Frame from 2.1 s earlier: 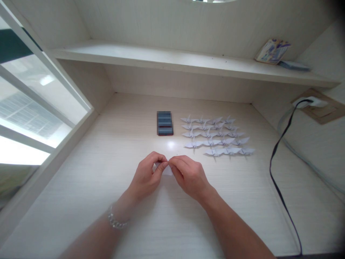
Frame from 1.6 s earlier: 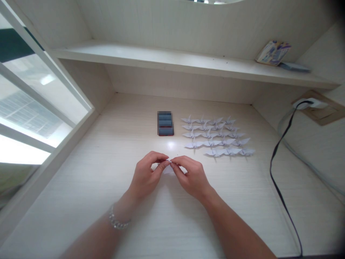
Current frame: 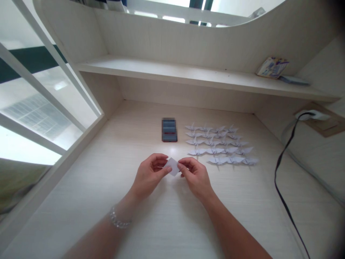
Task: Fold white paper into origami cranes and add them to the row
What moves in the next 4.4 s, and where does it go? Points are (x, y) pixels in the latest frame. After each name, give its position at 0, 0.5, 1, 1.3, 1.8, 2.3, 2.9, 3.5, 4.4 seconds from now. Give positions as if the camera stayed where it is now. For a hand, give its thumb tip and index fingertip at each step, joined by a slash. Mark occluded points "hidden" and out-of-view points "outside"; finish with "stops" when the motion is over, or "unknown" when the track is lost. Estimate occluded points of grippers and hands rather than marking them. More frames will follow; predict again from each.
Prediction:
folded white paper square: (172, 166) (173, 164) (176, 171) (176, 174) (175, 177) (175, 183) (176, 187) (176, 190) (174, 192)
left hand: (172, 169)/(168, 159) (172, 168)/(171, 164) (173, 172)/(176, 169) (174, 174)/(177, 173) (173, 169)/(175, 173) (174, 174)/(172, 167) (174, 178)/(175, 171) (174, 181)/(174, 175) (174, 182)/(172, 177)
right hand: (179, 165)/(178, 164) (179, 167)/(178, 164) (180, 166)/(178, 167) (181, 169)/(177, 169) (181, 172)/(177, 173) (179, 175)/(180, 170) (180, 180)/(180, 176) (180, 183)/(179, 178) (179, 185)/(178, 180)

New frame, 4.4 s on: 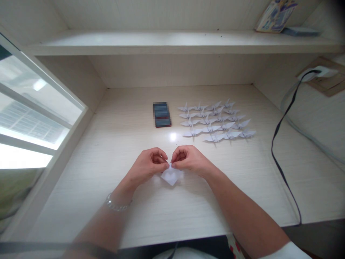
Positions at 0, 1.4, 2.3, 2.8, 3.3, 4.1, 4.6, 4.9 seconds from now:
folded white paper square: (171, 175) (169, 170) (169, 166) (170, 164) (170, 162) (169, 163) stops
left hand: (169, 165)/(167, 161) (171, 163)/(168, 156) (170, 159)/(165, 154) (169, 157)/(169, 154) (168, 156)/(169, 152) (169, 156)/(165, 147) (169, 157)/(164, 150) (169, 158)/(165, 151)
right hand: (175, 167)/(173, 163) (171, 160)/(175, 155) (170, 158)/(173, 153) (172, 154)/(175, 151) (172, 153)/(175, 151) (172, 153)/(176, 150) (171, 155)/(178, 151) (172, 156)/(179, 151)

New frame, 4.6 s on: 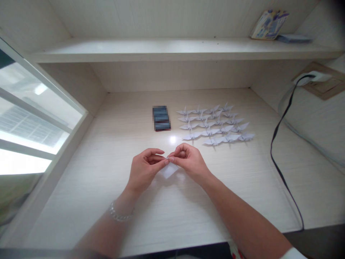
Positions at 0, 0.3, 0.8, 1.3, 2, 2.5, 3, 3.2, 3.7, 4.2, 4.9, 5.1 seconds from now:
folded white paper square: (169, 170) (169, 170) (168, 171) (168, 171) (169, 167) (169, 162) stops
left hand: (169, 161)/(164, 154) (169, 162)/(164, 155) (169, 163)/(164, 157) (169, 163)/(163, 157) (169, 161)/(165, 156) (174, 167)/(169, 158) (171, 162)/(171, 163) stops
right hand: (170, 159)/(177, 155) (171, 161)/(178, 155) (171, 161)/(177, 156) (169, 160)/(175, 156) (170, 157)/(174, 150) (172, 154)/(179, 151) (171, 155)/(178, 152) (171, 155)/(178, 152) (171, 156)/(176, 151) (171, 157)/(177, 151) (171, 159)/(173, 148) (171, 160)/(174, 145)

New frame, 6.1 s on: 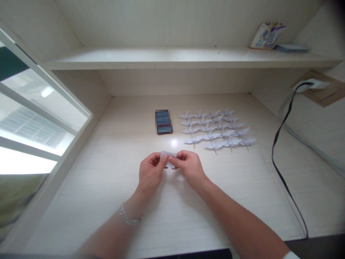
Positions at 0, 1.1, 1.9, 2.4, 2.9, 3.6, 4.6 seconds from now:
folded white paper square: (169, 159) (165, 158) (167, 160) (172, 168) (171, 159) (171, 160) (173, 161)
left hand: (168, 157)/(169, 158) (166, 155)/(166, 157) (167, 157)/(168, 158) (173, 163)/(173, 167) (176, 164)/(172, 169) (177, 165)/(173, 168) (169, 159)/(171, 166)
right hand: (169, 158)/(175, 161) (171, 155)/(172, 157) (171, 157)/(173, 164) (171, 159)/(171, 161) (176, 151)/(175, 155) stops

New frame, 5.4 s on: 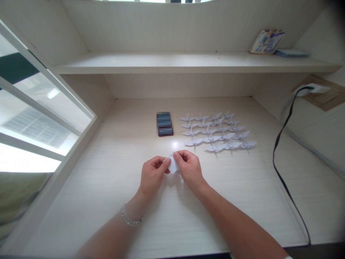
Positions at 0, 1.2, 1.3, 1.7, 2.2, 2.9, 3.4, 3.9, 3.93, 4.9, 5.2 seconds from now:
folded white paper square: (173, 164) (171, 156) (170, 156) (171, 155) (171, 160) (168, 169) (171, 167) (178, 165) (179, 164) (168, 161) (173, 164)
left hand: (172, 162)/(171, 163) (173, 164)/(170, 158) (171, 162)/(167, 157) (168, 160)/(166, 158) (167, 159)/(167, 158) (165, 160)/(165, 161) (168, 161)/(169, 162) (170, 164)/(172, 167) (169, 164)/(171, 166) (166, 158)/(168, 157) (170, 162)/(170, 161)
right hand: (175, 154)/(174, 157) (172, 158)/(174, 158) (172, 158)/(173, 158) (171, 159)/(173, 160) (174, 156)/(173, 158) (179, 164)/(176, 167) (174, 160)/(174, 163) (179, 153)/(180, 157) (181, 152)/(181, 156) (174, 161)/(170, 159) (173, 160)/(173, 162)

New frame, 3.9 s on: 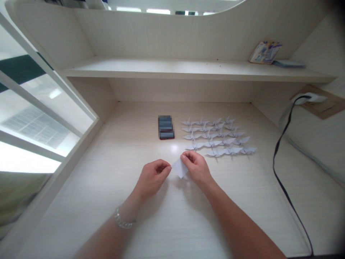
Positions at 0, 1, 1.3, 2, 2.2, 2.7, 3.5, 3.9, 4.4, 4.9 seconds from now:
folded white paper square: (180, 168) (169, 164) (174, 168) (166, 164) (167, 162) (168, 164) (171, 173) (170, 173) (170, 177) (172, 175)
left hand: (170, 167)/(172, 170) (167, 161)/(169, 160) (171, 165)/(171, 165) (164, 159)/(163, 159) (167, 161)/(166, 160) (168, 161)/(167, 161) (169, 167)/(169, 166) (168, 168)/(169, 167) (167, 170)/(170, 170) (168, 169)/(171, 168)
right hand: (182, 156)/(182, 160) (175, 165)/(172, 163) (174, 164)/(174, 166) (170, 167)/(173, 169) (171, 164)/(172, 167) (171, 165)/(173, 167) (172, 167)/(173, 169) (173, 170)/(170, 166) (174, 168)/(171, 169) (173, 169)/(171, 170)

